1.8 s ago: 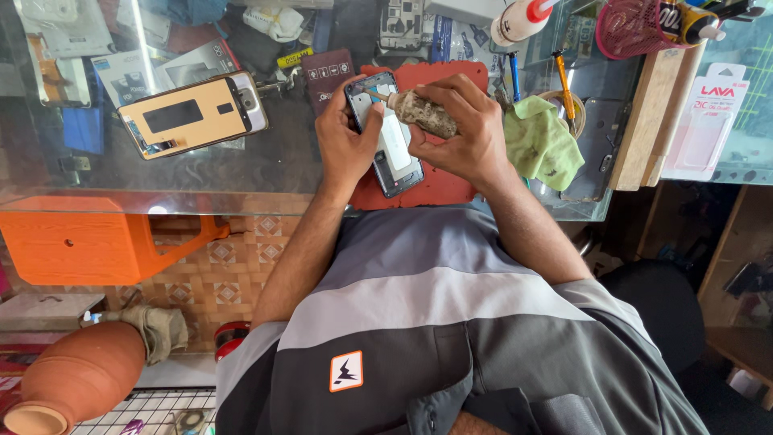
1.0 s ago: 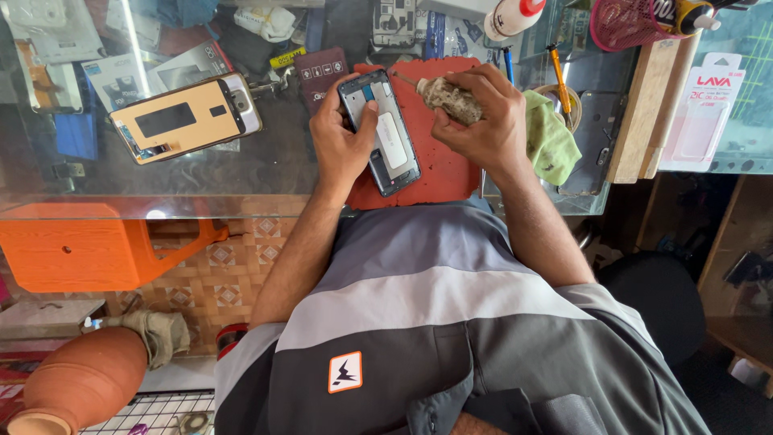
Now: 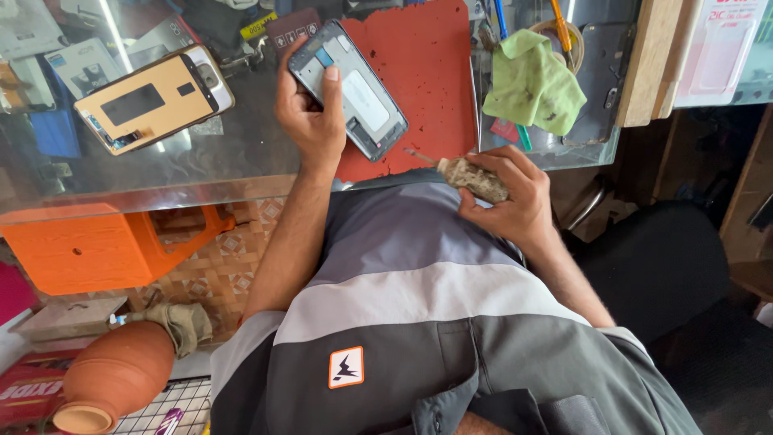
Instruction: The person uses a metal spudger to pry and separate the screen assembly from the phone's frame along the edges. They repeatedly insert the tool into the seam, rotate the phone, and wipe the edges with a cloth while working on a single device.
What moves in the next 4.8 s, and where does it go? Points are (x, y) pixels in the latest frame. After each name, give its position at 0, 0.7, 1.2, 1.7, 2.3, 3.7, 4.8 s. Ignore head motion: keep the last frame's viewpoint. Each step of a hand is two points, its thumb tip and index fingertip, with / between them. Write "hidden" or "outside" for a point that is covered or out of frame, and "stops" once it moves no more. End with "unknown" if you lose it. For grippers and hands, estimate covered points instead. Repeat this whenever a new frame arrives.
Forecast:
opened phone frame: (348, 91) (345, 90) (345, 92) (351, 94) (356, 110) stops
grimy squeeze bottle with needle tip: (473, 180) (466, 169) (499, 134) outside outside stops
metal tweezers: (475, 94) (475, 94) (475, 94) (475, 94) (476, 63) (413, 92) (410, 77)
left hand: (332, 70)/(309, 39) (327, 69)/(301, 39) (324, 73)/(298, 44) (320, 86)/(282, 50) (393, 147)/(309, 80) (393, 139)/(319, 104) (390, 136)/(314, 102)
right hand: (463, 189)/(472, 156) (455, 177)/(466, 146) (496, 140)/(514, 109) outside (469, 92)/(481, 88) (420, 116)/(415, 101) (412, 94)/(407, 89)

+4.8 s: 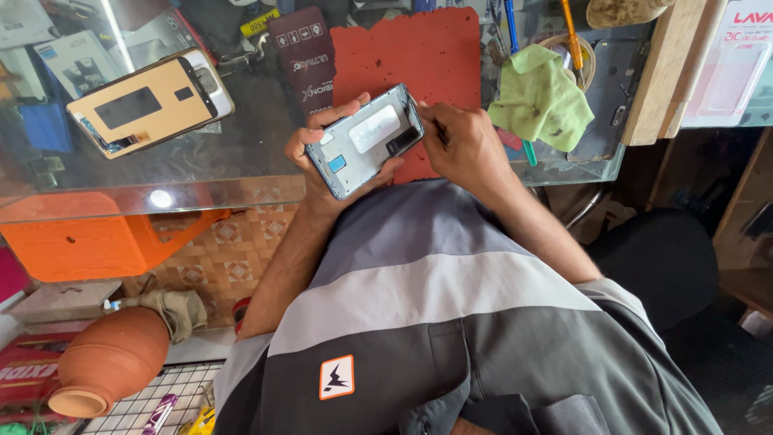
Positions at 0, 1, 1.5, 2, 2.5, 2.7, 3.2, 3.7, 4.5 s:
opened phone frame: (365, 141) (365, 139) (364, 141) (368, 139) (364, 143) (365, 153) (382, 163) (372, 153) (347, 172)
metal tweezers: (432, 124) (431, 121) (427, 120) (433, 122) (454, 109) (461, 103) (448, 107) (458, 98) (470, 87)
left hand: (403, 163)/(329, 132) (403, 162)/(330, 133) (402, 162)/(330, 131) (403, 162)/(331, 131) (400, 168)/(327, 135) (398, 183)/(322, 146) (415, 194)/(352, 165) (413, 181)/(332, 158) (379, 218)/(273, 154)
right hand: (427, 120)/(422, 114) (424, 120)/(421, 116) (424, 121)/(419, 112) (425, 119)/(423, 110) (446, 103)/(442, 88) (446, 106)/(443, 97) (437, 108)/(451, 105) (452, 94)/(456, 104) (467, 97)/(463, 70)

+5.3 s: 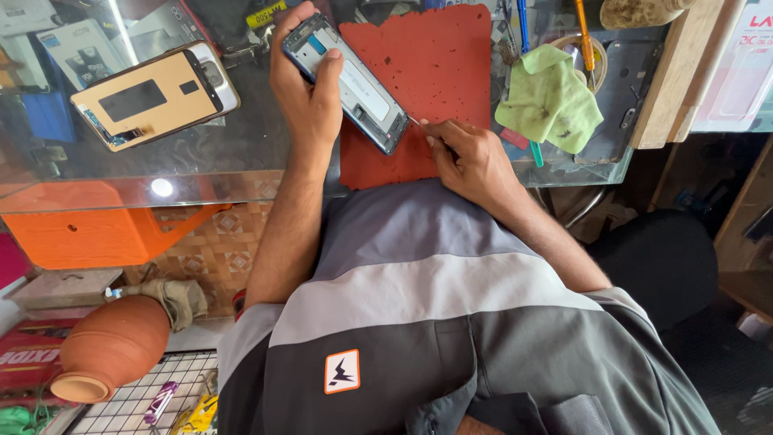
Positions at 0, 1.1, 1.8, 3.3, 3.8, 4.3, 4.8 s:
opened phone frame: (347, 85) (343, 80) (339, 79) (338, 79) (336, 83) (337, 84) (381, 107)
metal tweezers: (423, 128) (411, 116) (396, 103) (386, 92) (388, 100) (391, 108) (408, 105)
left hand: (333, 52)/(308, 9) (329, 48)/(305, 12) (328, 49)/(307, 17) (325, 48)/(305, 4) (325, 48)/(303, 6) (325, 48)/(309, 5) (374, 70)/(365, 33)
right hand: (435, 139)/(428, 131) (423, 130)/(409, 115) (412, 122)/(395, 97) (402, 109)/(381, 75) (403, 113)/(380, 81) (410, 131)/(392, 103) (420, 131)/(407, 96)

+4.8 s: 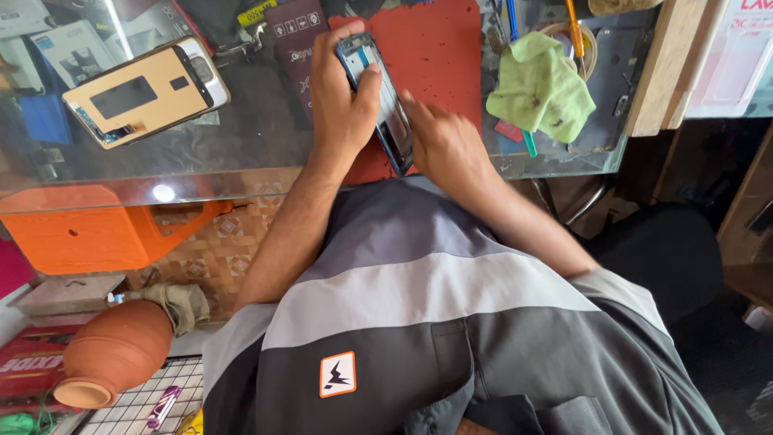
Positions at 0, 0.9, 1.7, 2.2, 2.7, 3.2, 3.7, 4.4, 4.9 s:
opened phone frame: (378, 103) (382, 102) (380, 100) (381, 98) (381, 99) (383, 100) (369, 106) (362, 134) (364, 105)
metal tweezers: (405, 100) (419, 127) (411, 122) (410, 112) (406, 98) (399, 78) (474, 114) (470, 156) (453, 111)
left hand: (370, 66)/(360, 28) (371, 64)/(361, 33) (367, 61)/(352, 35) (367, 62)/(354, 41) (370, 61)/(356, 41) (372, 61)/(357, 41) (361, 69)/(350, 38) (345, 113)/(322, 57) (353, 63)/(335, 14)
right hand: (417, 126)/(404, 92) (429, 137)/(411, 111) (428, 138)/(412, 113) (422, 125)/(406, 100) (417, 112)/(401, 88) (415, 99)/(401, 78) (475, 126)/(473, 108) (446, 162)/(461, 162) (455, 132)/(454, 99)

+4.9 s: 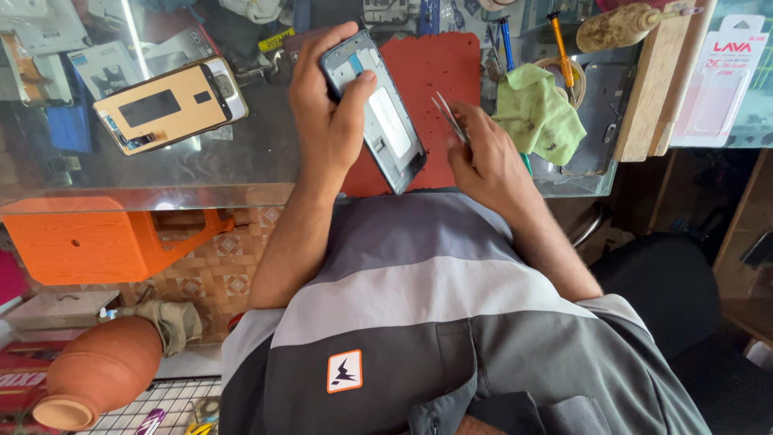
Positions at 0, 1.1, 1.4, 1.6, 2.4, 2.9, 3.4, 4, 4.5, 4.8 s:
metal tweezers: (454, 122) (451, 87) (446, 26) (418, 13) (420, 60) (459, 133) (458, 131) (462, 133) (474, 138) (475, 138)
left hand: (366, 73)/(353, 29) (365, 67)/(355, 32) (362, 68)/(354, 32) (362, 68)/(352, 31) (362, 70)/(354, 33) (365, 69)/(354, 46) (367, 66)/(355, 48) (367, 68)/(352, 55) stops
right hand: (457, 141)/(455, 111) (428, 90)/(432, 74) (412, 47)/(422, 30) (391, 30)/(404, 17) (396, 64)/(406, 61) (434, 132)/(433, 130) (433, 130)/(432, 130) (436, 138)/(436, 136) (438, 140)/(442, 136) (440, 140)/(446, 137)

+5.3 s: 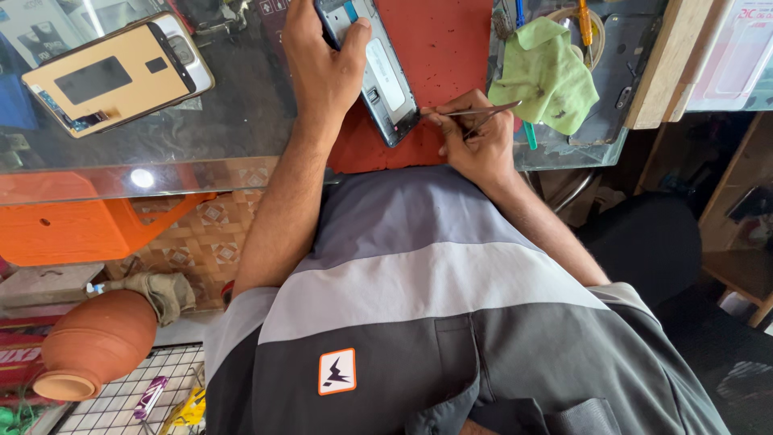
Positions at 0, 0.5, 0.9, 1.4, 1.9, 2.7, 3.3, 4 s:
opened phone frame: (370, 66) (368, 66) (365, 65) (366, 63) (363, 71) (381, 79) stops
grimy squeeze bottle with needle tip: outside outside outside outside outside outside (643, 6) (461, 58)
metal tweezers: (478, 111) (456, 92) (441, 72) outside (468, 6) (465, 48) stops
left hand: (360, 21)/(341, 7) (359, 21)/(341, 4) (355, 22)/outside (356, 23)/outside (361, 32)/outside (374, 39)/outside stops
right hand: (443, 112)/(445, 109) (431, 94)/(429, 92) (422, 74)/(418, 70) outside (458, 42)/(470, 28) (560, 9)/(569, 0) (604, 1)/outside (442, 65)/(460, 24)

